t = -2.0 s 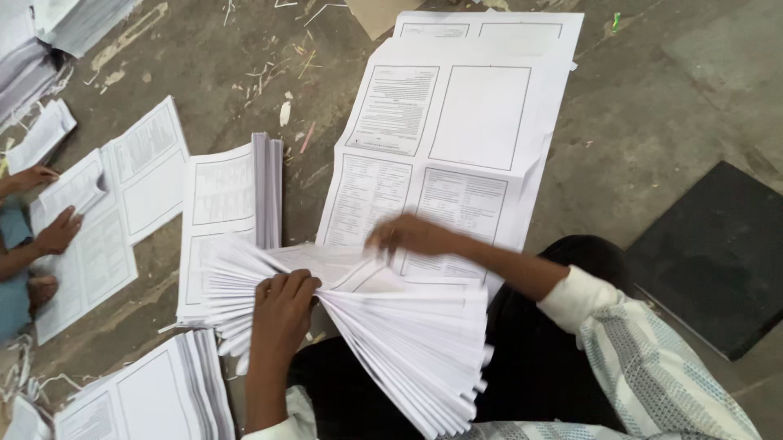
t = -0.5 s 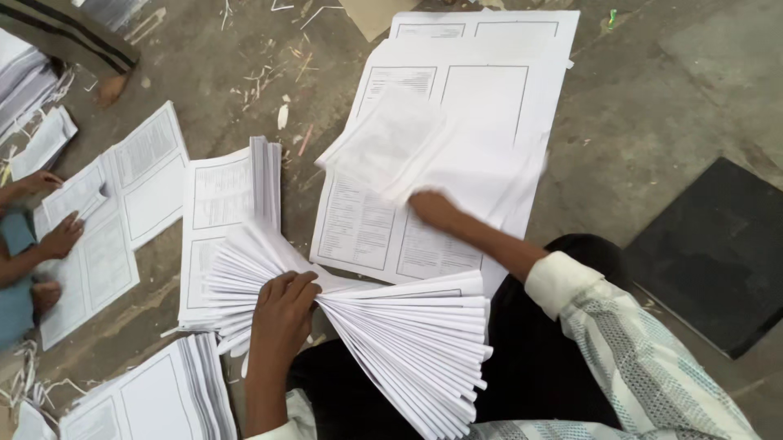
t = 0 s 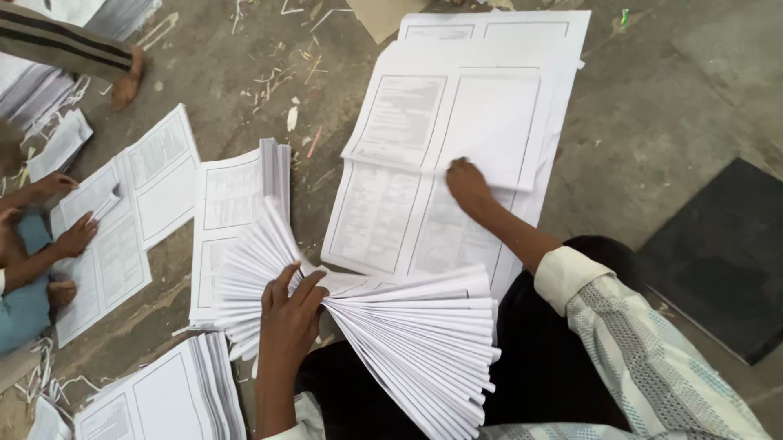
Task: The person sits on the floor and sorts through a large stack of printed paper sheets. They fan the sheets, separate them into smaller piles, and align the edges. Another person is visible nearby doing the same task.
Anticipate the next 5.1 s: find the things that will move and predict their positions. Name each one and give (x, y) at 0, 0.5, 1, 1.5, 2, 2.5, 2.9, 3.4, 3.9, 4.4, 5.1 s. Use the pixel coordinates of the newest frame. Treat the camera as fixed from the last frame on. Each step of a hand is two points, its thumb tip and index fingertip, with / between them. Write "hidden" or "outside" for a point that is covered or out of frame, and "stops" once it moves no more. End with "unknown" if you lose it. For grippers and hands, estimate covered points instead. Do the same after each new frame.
bundle of folded printed sheets: (361, 318) (356, 316) (355, 314) (344, 320) (337, 293) (354, 269) (361, 279) (366, 302) (330, 277) (399, 236) (362, 204)
left hand: (314, 303)/(320, 292) (313, 303)/(320, 294) (319, 317)/(329, 291) (321, 313)/(329, 285) (316, 308)/(307, 304) (347, 300)/(341, 287) (337, 298)/(337, 299) (264, 337)/(268, 325) (152, 259)/(152, 252) (382, 275)/(367, 276) (347, 265)/(345, 263)
right hand: (441, 182)/(443, 166) (399, 221)/(391, 209) (412, 291)/(405, 277) (332, 319)/(310, 234) (367, 293)/(350, 280) (371, 284)/(363, 273) (393, 289)/(403, 265) (464, 254)/(467, 237) (475, 243)/(473, 225) (468, 257)/(483, 246) (435, 220)/(446, 208)

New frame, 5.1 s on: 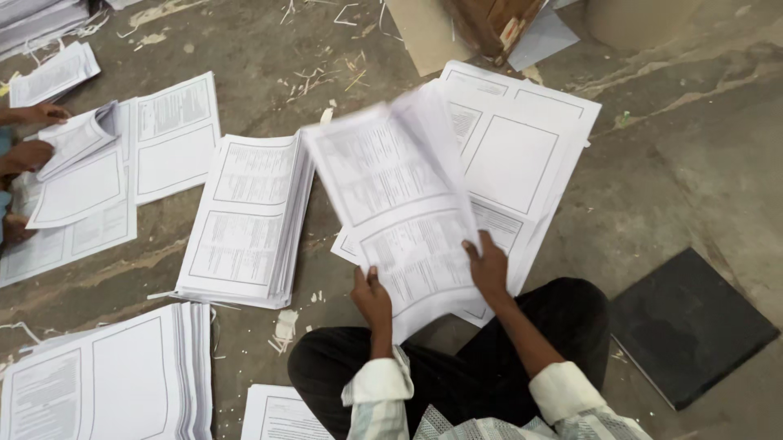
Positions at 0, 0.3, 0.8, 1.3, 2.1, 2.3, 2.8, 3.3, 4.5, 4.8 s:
bundle of folded printed sheets: (398, 214) (412, 211) (419, 223) (418, 241) (400, 216) (419, 243) (413, 239) (417, 239) (433, 238) (429, 236)
left hand: (372, 268)/(368, 266) (363, 277)/(352, 267) (375, 268)/(372, 263) (367, 287)/(353, 274) (371, 267)/(359, 262) (373, 269)/(362, 259) (369, 266)/(357, 262) (371, 263)/(360, 258) (400, 280)/(395, 280) (401, 279)/(397, 280)
right hand: (464, 242)/(473, 234) (477, 259)/(521, 203) (486, 238)/(490, 212) (490, 262)/(510, 215) (477, 242)/(487, 223) (451, 258)/(479, 228) (425, 214)/(427, 177) (443, 307)/(419, 270) (468, 271)/(476, 263) (470, 273)/(474, 263)

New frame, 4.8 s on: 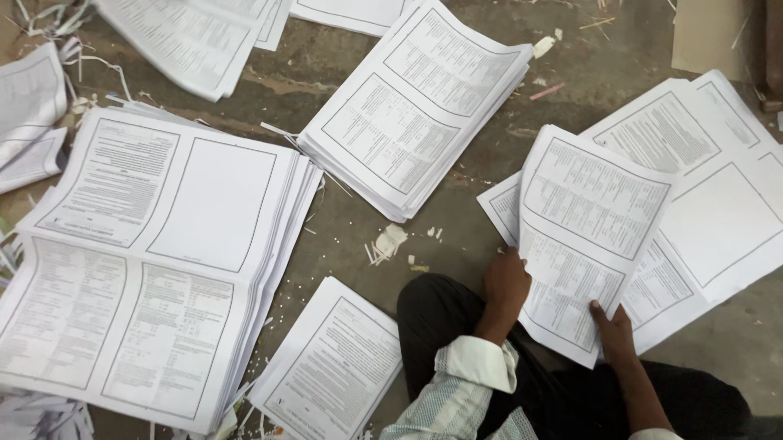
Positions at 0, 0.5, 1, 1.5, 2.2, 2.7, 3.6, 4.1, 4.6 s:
bundle of folded printed sheets: (587, 242) (591, 245) (577, 234) (516, 243) (593, 255) (501, 59) (417, 103) stops
left hand: (523, 262)/(516, 259) (530, 258)/(524, 255) (538, 256)/(525, 243) (527, 260)/(520, 251) (522, 256)/(507, 254) (444, 269)/(440, 258) (435, 271)/(435, 262) (428, 270)/(425, 265) (402, 272)/(400, 267)
right hand: (592, 299)/(594, 290) (605, 302)/(608, 298) (632, 341)/(647, 315) (629, 361)/(632, 337) (613, 317)/(615, 307) (522, 142)/(545, 151) (470, 197)/(471, 189) (740, 231)/(742, 231) (647, 202)/(645, 203)

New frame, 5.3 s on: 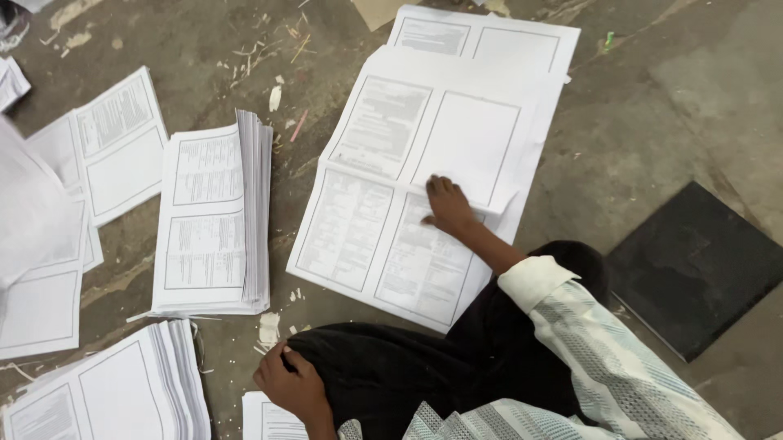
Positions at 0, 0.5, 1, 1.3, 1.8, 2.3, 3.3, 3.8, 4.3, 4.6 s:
bundle of folded printed sheets: hidden hidden (356, 356) (332, 361) (352, 367) (345, 378) (343, 366) (343, 363) (338, 355) (338, 351)
large printed paper sheet: (410, 189) (422, 215) hidden hidden hidden hidden hidden hidden hidden hidden
left hand: (289, 349)/(286, 343) (328, 355)/(324, 342) (297, 381)/(309, 369) (295, 373)/(323, 333) (291, 378)/(303, 365) (294, 382)/(308, 370) (292, 357)/(304, 342) (290, 349)/(308, 328) (278, 350)/(304, 315) (282, 348)/(299, 333)
right hand: (426, 211)/(434, 183) (422, 220)/(418, 217) (409, 233)/(414, 192) (396, 280)/(383, 279) (426, 262)/(433, 222) (452, 164)/(471, 133) (420, 210)/(426, 175) (376, 333)/(360, 325) (368, 340)/(356, 338) (418, 220)/(424, 189)

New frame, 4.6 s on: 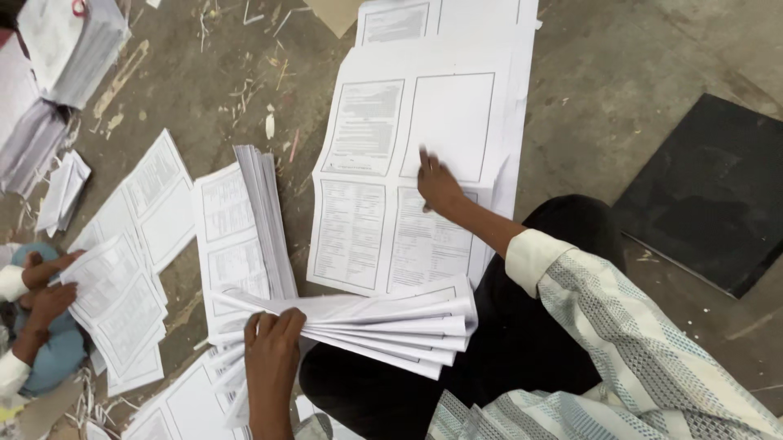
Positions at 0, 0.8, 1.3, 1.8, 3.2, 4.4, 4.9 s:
left hand: (285, 333)/(297, 318) (286, 331)/(306, 299) (292, 334)/(307, 308) (294, 332)/(304, 316) (287, 330)/(293, 318) (296, 327)/(308, 304) (301, 328)/(309, 302)
right hand: (412, 202)/(412, 172) (381, 292)/(373, 288) (390, 255)/(373, 246) (404, 222)/(404, 220) (383, 307)/(375, 309) (422, 212)/(414, 206) (378, 304)/(369, 300)

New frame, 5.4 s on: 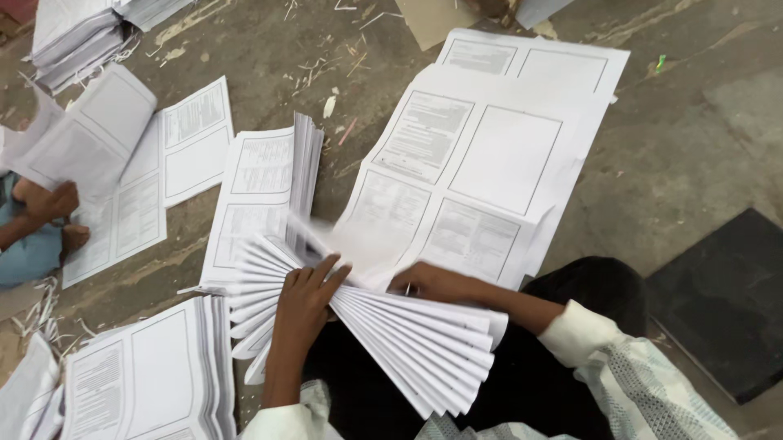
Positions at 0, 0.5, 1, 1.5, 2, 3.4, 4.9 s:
bundle of folded printed sheets: (361, 315) (361, 312) (356, 316) (359, 313) (361, 297) (356, 321) (359, 319)
left hand: (316, 299)/(339, 269) (318, 296)/(333, 286) (319, 294)/(341, 252) (326, 290)/(341, 276) (326, 288)/(358, 247) (317, 307)/(333, 300) (322, 299)/(343, 284)
right hand: (409, 296)/(395, 291) (462, 212)/(458, 204) (396, 301)/(385, 297) (442, 220)/(449, 181) (414, 280)/(408, 276) (431, 258)/(440, 209) (471, 210)/(468, 206)

